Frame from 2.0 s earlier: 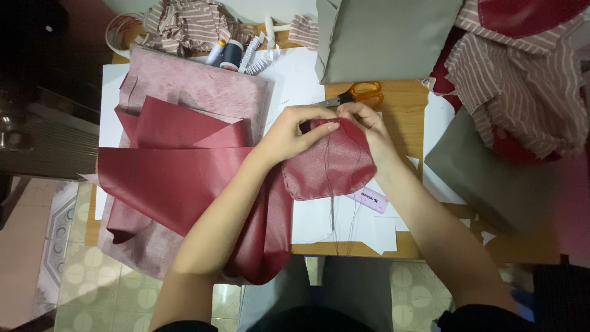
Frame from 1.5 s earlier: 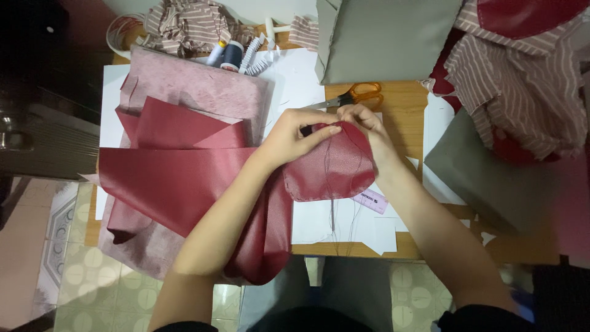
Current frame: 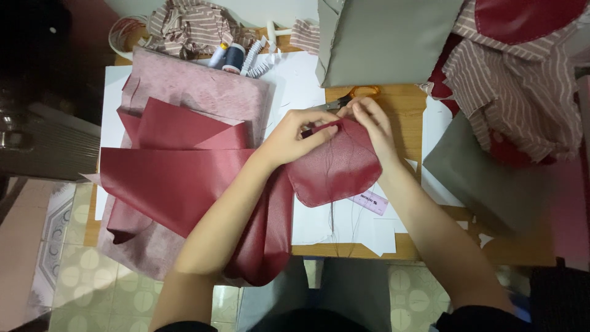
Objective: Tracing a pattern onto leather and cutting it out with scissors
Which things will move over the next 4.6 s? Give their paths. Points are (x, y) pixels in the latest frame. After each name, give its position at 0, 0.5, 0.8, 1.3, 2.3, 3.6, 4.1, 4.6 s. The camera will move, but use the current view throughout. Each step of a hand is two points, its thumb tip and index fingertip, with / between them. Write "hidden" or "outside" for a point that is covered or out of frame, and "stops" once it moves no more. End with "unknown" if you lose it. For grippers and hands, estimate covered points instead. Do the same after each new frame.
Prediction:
small stitched red leather piece: (334, 165) (334, 165) (334, 163) (331, 161) (328, 157) (322, 144) (326, 161) (326, 163)
left hand: (335, 132)/(343, 123) (335, 130)/(340, 124) (335, 127)/(340, 123) (330, 122)/(334, 119) (327, 116)/(332, 111) (315, 101)/(317, 95) (330, 124)/(334, 119) (330, 121)/(333, 124)
right hand: (353, 104)/(347, 108) (343, 114)/(344, 108) (340, 118)/(336, 111) (342, 122)/(340, 117) (344, 124)/(344, 108) (364, 99)/(361, 96) (336, 122)/(335, 106) (336, 125)/(336, 109)

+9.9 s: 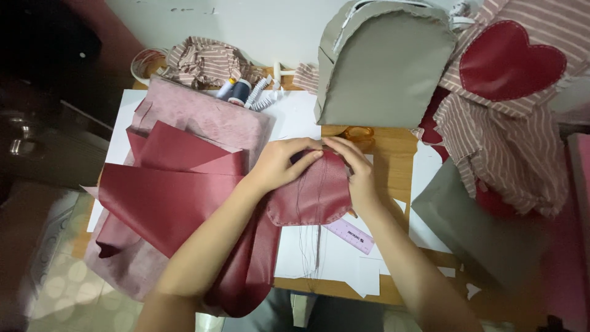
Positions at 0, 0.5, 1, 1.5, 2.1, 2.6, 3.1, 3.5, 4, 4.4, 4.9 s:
right hand: (325, 161)/(324, 141) (323, 159)/(325, 145) (327, 156)/(327, 147) (332, 150)/(331, 146) (331, 152)/(326, 140) stops

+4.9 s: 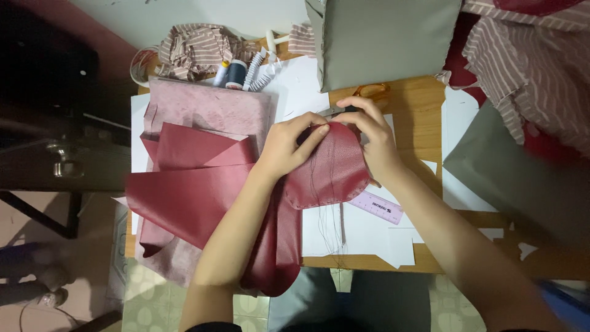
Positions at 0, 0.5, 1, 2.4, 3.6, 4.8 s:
right hand: (337, 125)/(332, 119) (337, 122)/(337, 116) (334, 123)/(335, 99) (337, 117)/(338, 106) (342, 115)/(340, 114) (338, 127)/(335, 118)

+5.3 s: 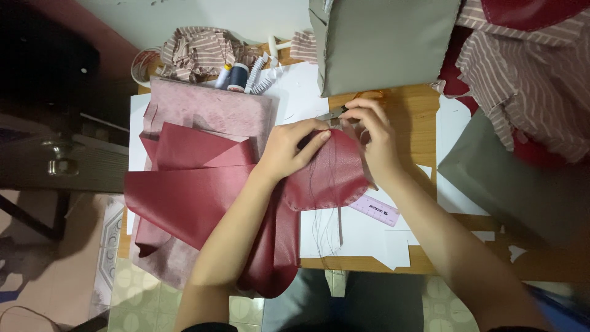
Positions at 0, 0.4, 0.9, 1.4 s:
right hand: (346, 117)/(342, 115) (336, 130)/(331, 121) (344, 120)/(339, 118) (344, 119)/(342, 116)

